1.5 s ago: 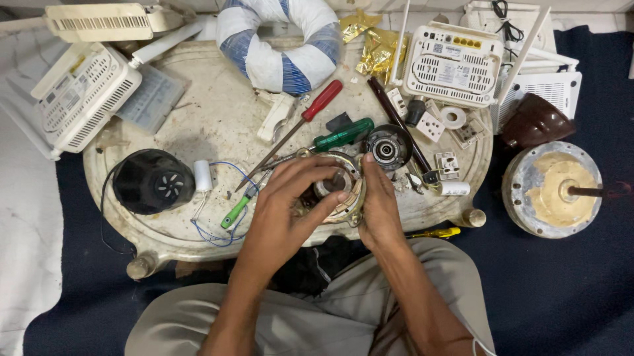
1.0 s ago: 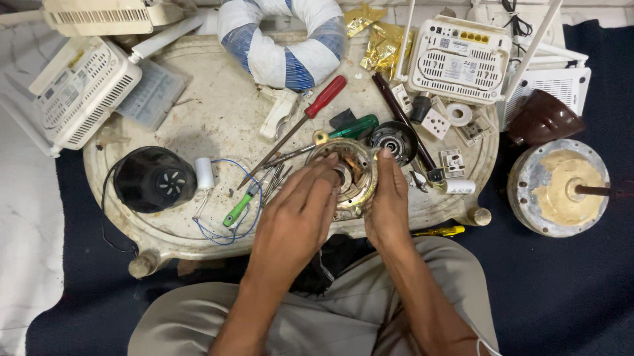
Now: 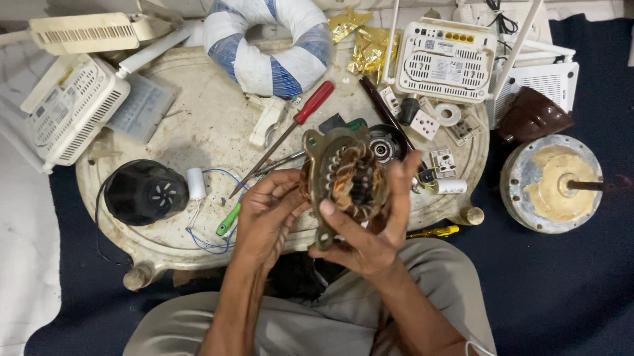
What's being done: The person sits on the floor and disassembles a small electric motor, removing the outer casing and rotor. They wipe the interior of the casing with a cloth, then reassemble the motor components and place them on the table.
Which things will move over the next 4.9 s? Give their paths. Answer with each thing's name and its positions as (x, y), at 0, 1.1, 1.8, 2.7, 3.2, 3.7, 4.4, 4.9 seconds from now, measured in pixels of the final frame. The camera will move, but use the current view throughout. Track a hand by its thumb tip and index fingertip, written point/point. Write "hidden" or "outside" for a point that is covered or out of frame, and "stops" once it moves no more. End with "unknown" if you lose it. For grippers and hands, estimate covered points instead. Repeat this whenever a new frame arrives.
motor stator with brass frame and copper windings: (347, 185) (382, 163) (344, 173) (336, 178) (333, 183) (331, 182) (328, 185) (347, 177)
metal rotor with shaft: hidden (287, 159) (333, 181) (330, 184) (328, 185) (326, 185) (326, 185) (334, 185)
left hand: (301, 194)/(303, 176) (277, 176)/(274, 161) (324, 197)/(323, 183) (326, 195)/(319, 177) (326, 200)/(326, 184) (322, 198)/(320, 182) (332, 199)/(325, 180) (265, 169)/(290, 160)
right hand: (306, 249)/(326, 203) (341, 180)/(439, 131) (317, 190)/(392, 139) (309, 195)/(370, 141) (306, 203)/(347, 150) (306, 202)/(344, 152) (308, 206)/(346, 155) (347, 180)/(349, 150)

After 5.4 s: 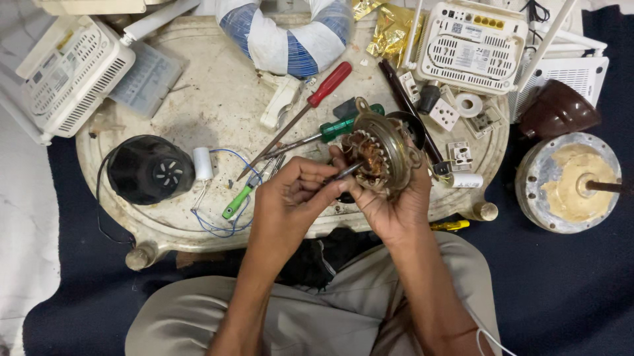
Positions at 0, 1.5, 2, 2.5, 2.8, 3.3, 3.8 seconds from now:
motor stator with brass frame and copper windings: (379, 153) (377, 158) (364, 160) (391, 153) (413, 147) (406, 147) (406, 145)
metal rotor with shaft: (361, 165) (360, 168) (343, 172) (372, 156) (395, 152) (389, 155) (384, 152)
black round motor end cap: (346, 193) (346, 193) (346, 193) (346, 193) (345, 180) (323, 168) (328, 158)
left hand: (340, 188)/(334, 173) (335, 182)/(330, 166) (341, 178)/(335, 162) (306, 155)/(311, 146) (334, 177)/(316, 169) (302, 165)/(284, 149) (305, 170)/(303, 148)
right hand: (423, 151)/(370, 127) (412, 148)/(369, 131) (389, 157)/(368, 142) (422, 149)/(387, 128) (451, 141)/(410, 122) (437, 145)/(401, 125) (438, 147)/(405, 118)

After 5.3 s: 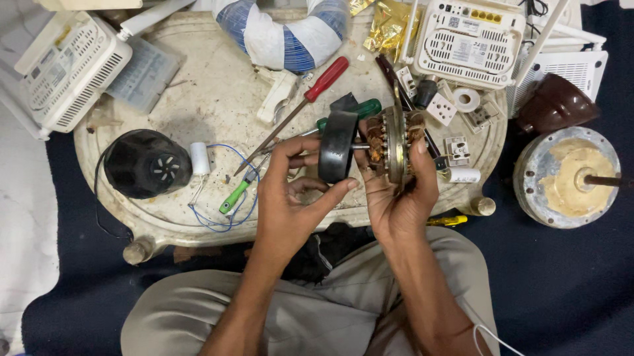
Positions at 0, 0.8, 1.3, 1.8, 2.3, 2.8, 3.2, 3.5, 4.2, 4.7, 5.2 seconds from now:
motor stator with brass frame and copper windings: (395, 144) (397, 136) (371, 146) (358, 156) (348, 155) (356, 162) (377, 159) (404, 155) (408, 149) (375, 152) (351, 162)
metal rotor with shaft: (369, 146) (369, 128) (370, 117) (370, 117) (370, 117) (370, 117) (370, 117) (370, 117) (332, 122) (305, 126) (349, 169)
black round motor end cap: (338, 146) (368, 161) (346, 165) (332, 166) (325, 162) (306, 166) (318, 177) stops
left hand: (350, 187)/(317, 144) (379, 206)/(357, 165) (374, 204)/(313, 138) (347, 195)/(302, 145) (343, 184)/(299, 143) (289, 165)/(276, 145) (326, 146)/(326, 130) (370, 119)/(354, 124) (366, 110)/(340, 112) (287, 132)/(282, 115) (343, 181)/(341, 161)
right hand: (421, 144)/(399, 117) (435, 146)/(374, 127) (398, 142)/(360, 129) (376, 144)/(357, 140) (366, 144)/(350, 136) (358, 149)/(352, 137) (401, 147)/(379, 142) (428, 143)/(408, 136) (391, 138)/(427, 114) (344, 165)/(393, 120) (326, 183)/(362, 135)

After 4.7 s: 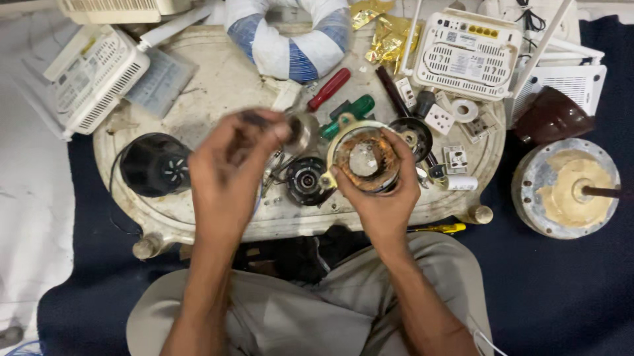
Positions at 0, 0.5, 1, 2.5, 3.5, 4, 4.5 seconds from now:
motor stator with brass frame and copper windings: (365, 158) (342, 167) (338, 170) (371, 157) (392, 156) (387, 158) (368, 162)
metal rotor with shaft: (296, 132) (337, 173) (337, 173) (357, 163) (374, 164) (370, 164) (350, 171)
black round motor end cap: (308, 180) (308, 180) (308, 180) (308, 180) (317, 167) (305, 168) (311, 172)
left hand: (280, 137)/(276, 121) (331, 184)/(329, 164) (332, 186)/(331, 169) (297, 164)/(303, 156) (298, 169)/(297, 156) (281, 157)/(284, 155) (298, 162)/(314, 161)
right hand: (335, 169)/(382, 129) (318, 187)/(352, 142) (316, 189)/(348, 144) (401, 150)/(366, 134) (438, 147)/(396, 130) (417, 147)/(389, 127) (403, 151)/(383, 127)

